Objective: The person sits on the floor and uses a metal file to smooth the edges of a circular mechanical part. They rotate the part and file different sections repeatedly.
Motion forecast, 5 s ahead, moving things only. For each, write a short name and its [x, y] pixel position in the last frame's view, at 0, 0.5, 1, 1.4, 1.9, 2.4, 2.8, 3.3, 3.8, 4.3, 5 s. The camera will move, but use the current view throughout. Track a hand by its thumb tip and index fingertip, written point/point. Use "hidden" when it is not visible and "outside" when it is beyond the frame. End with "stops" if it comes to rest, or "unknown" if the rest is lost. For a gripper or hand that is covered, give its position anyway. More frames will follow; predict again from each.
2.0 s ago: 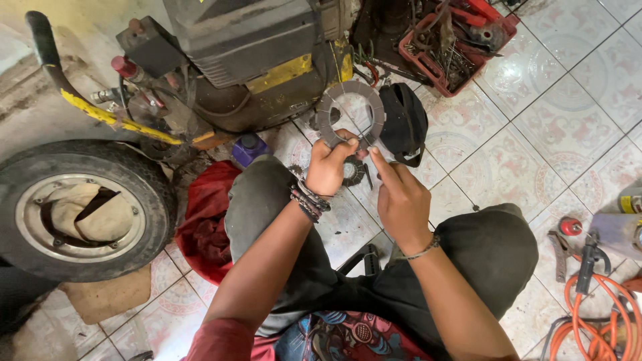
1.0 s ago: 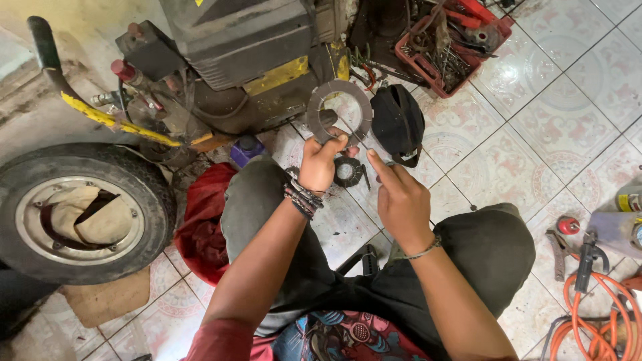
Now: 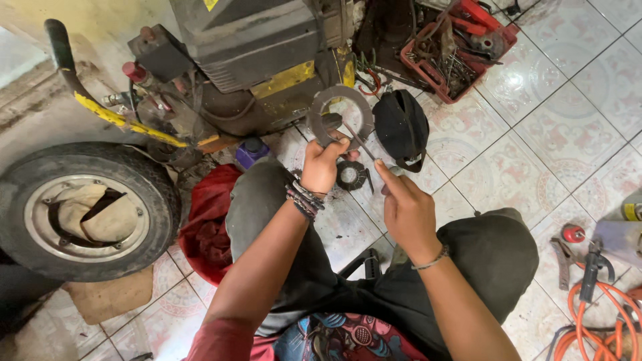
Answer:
grooved ring-shaped clutch plate: [341, 118] [326, 108] [329, 106] [336, 112] [349, 120] [326, 108] [332, 111] [339, 117] [344, 126] [316, 105] [335, 114]
thin metal file blade: [361, 144] [359, 150] [382, 142] [381, 136] [379, 130] [359, 145] [362, 140] [355, 136] [352, 136] [377, 140] [371, 138]
left hand: [347, 139]/[351, 145] [331, 131]/[336, 135] [336, 131]/[339, 129] [336, 131]/[339, 128] [345, 137]/[342, 135] [333, 134]/[342, 137] [338, 135]/[347, 140] [343, 140]/[350, 144] [351, 147]/[356, 152] [324, 129]/[331, 133] [341, 139]/[349, 143]
right hand: [397, 191]/[376, 164] [398, 194]/[374, 168] [418, 184]/[397, 160] [411, 174]/[388, 150] [407, 173]/[386, 147] [392, 181]/[368, 157] [397, 179]/[375, 154] [389, 179]/[366, 152] [387, 180]/[366, 152] [412, 185]/[391, 161] [399, 176]/[383, 151]

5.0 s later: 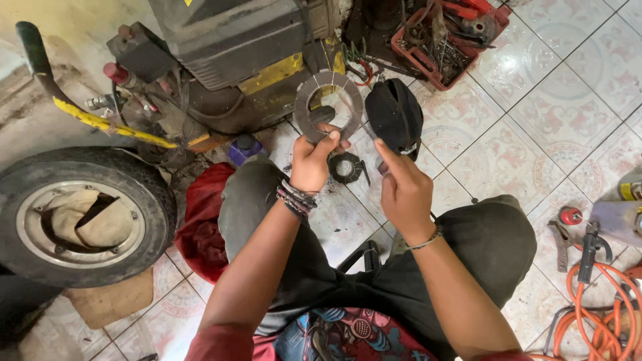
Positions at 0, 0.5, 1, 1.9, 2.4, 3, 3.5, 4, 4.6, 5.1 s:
grooved ring-shaped clutch plate: [328, 107] [331, 107] [341, 116] [303, 97] [306, 98] [320, 107] [328, 109] [291, 96] [322, 106] [330, 109]
thin metal file blade: [365, 130] [353, 132] [350, 129] [364, 143] [361, 143] [346, 134] [350, 133] [359, 150] [387, 128] [345, 138]
left hand: [335, 132]/[343, 136] [337, 132]/[345, 136] [348, 140]/[354, 146] [313, 121]/[323, 124] [317, 123]/[326, 126] [328, 130]/[335, 135] [335, 132]/[342, 137] [300, 121]/[308, 125] [325, 130]/[334, 133] [338, 135]/[345, 139]
right hand: [395, 168]/[378, 143] [392, 173]/[368, 149] [386, 170]/[364, 145] [406, 183]/[381, 161] [404, 183]/[379, 159] [389, 177]/[363, 150] [388, 177]/[366, 151] [400, 187]/[376, 166] [419, 174]/[400, 146] [386, 183]/[361, 156]

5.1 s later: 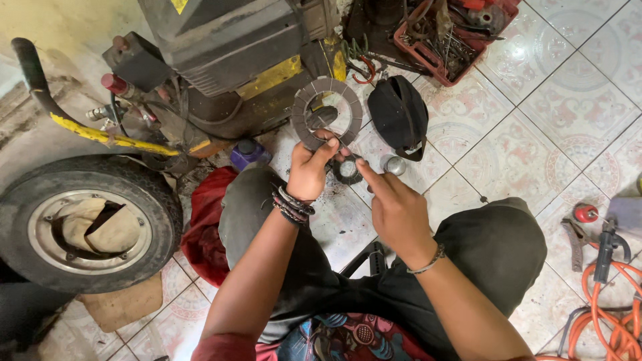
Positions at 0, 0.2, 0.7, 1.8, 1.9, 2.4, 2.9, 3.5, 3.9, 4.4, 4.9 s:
grooved ring-shaped clutch plate: [326, 114] [325, 114] [328, 114] [295, 103] [299, 104] [308, 105] [326, 111] [291, 98] [292, 101] [306, 107] [282, 98]
thin metal file blade: [341, 144] [356, 136] [352, 138] [359, 141] [357, 141] [341, 139] [339, 133] [349, 148] [346, 147] [341, 139] [347, 151]
left hand: [335, 140]/[342, 144] [333, 139]/[341, 145] [336, 139]/[342, 142] [306, 125]/[321, 119] [307, 126]/[324, 119] [314, 128]/[332, 123] [325, 138]/[338, 140] [303, 120]/[315, 121] [303, 121]/[313, 119] [306, 120]/[317, 119] [293, 126]/[300, 116]
right hand: [385, 189]/[357, 163] [394, 180]/[372, 152] [397, 179]/[372, 154] [398, 182]/[377, 159] [395, 182]/[374, 158] [383, 181]/[359, 158] [378, 176]/[355, 151] [388, 186]/[365, 162] [386, 185]/[363, 162] [378, 178]/[356, 155] [386, 187]/[363, 167]

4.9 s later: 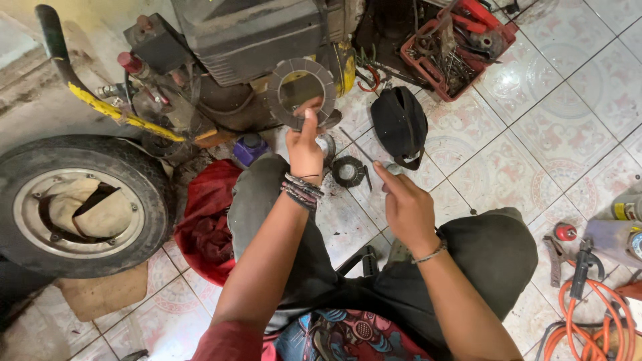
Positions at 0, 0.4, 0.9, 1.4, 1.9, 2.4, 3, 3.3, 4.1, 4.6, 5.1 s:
grooved ring-shaped clutch plate: [301, 93] [317, 97] [338, 106] [329, 106] [329, 103] [347, 109] [325, 95] [382, 133] [363, 118] [358, 115] [357, 117]
thin metal file blade: [360, 149] [360, 141] [362, 140] [365, 137] [357, 141] [361, 132] [404, 130] [431, 117] [394, 125] [369, 130] [366, 131]
left hand: [309, 122]/[316, 113] [324, 121]/[333, 113] [329, 131]/[344, 126] [334, 127]/[352, 125] [335, 126]/[350, 123] [341, 145]/[350, 144] [324, 118]/[345, 116] [368, 148]/[378, 152] [366, 141]/[369, 143] [363, 136]/[369, 141] [361, 137]/[364, 142]
right hand: [395, 188]/[375, 166] [394, 185]/[377, 161] [391, 183]/[374, 156] [388, 179]/[377, 154] [385, 181]/[371, 156] [384, 176]/[373, 148] [412, 174]/[411, 144] [416, 165]/[434, 138] [404, 167]/[402, 140] [393, 174]/[381, 148] [393, 172]/[378, 145]

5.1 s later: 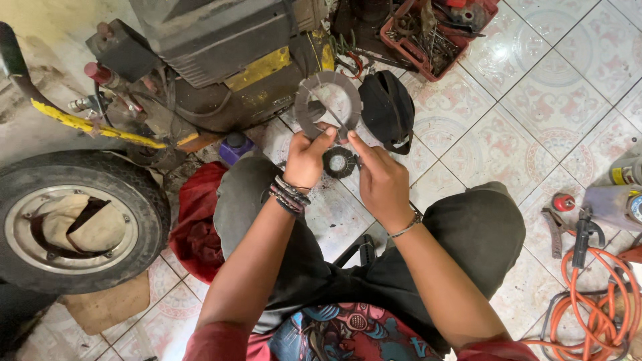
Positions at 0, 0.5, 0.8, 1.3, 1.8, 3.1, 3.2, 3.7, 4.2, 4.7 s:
grooved ring-shaped clutch plate: [328, 106] [286, 89] [295, 92] [294, 91] [320, 108] [280, 90] [282, 91] [283, 95] [304, 103] [319, 109]
thin metal file blade: [337, 119] [354, 130] [351, 130] [350, 132] [341, 127] [340, 132] [341, 133] [336, 129] [338, 129] [342, 129]
left hand: [335, 126]/[339, 131] [297, 113]/[305, 112] [306, 115]/[310, 116] [305, 115]/[309, 118] [328, 132]/[332, 137] [293, 112]/[300, 120] [292, 115]/[299, 122] [297, 116]/[302, 124] [311, 126]/[315, 133] [321, 130]/[324, 137]
right hand: [369, 158]/[350, 133] [393, 168]/[372, 147] [390, 168]/[369, 147] [392, 165]/[369, 148] [378, 162]/[357, 144] stops

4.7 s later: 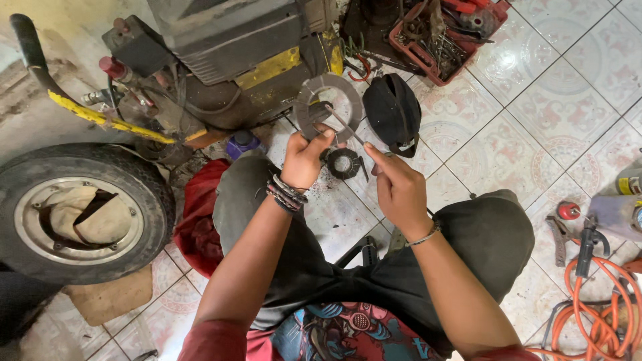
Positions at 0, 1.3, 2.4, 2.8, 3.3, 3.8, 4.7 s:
grooved ring-shaped clutch plate: [328, 109] [375, 127] [332, 100] [333, 100] [337, 101] [332, 100] [315, 93]
thin metal file blade: [350, 130] [420, 126] [361, 115] [351, 117] [348, 116] [346, 119] [345, 127]
left hand: [328, 130]/[332, 138] [382, 173]/[385, 158] [343, 131]/[348, 133] [344, 129]/[350, 134] [350, 130]/[355, 134] [346, 130]/[350, 133] [330, 123]/[335, 122]
right hand: [385, 167]/[366, 147] [407, 144]/[433, 118] [379, 155]/[372, 129] [378, 158]/[365, 134] [377, 158]/[362, 134] [376, 159]/[361, 134] [377, 165]/[358, 142]

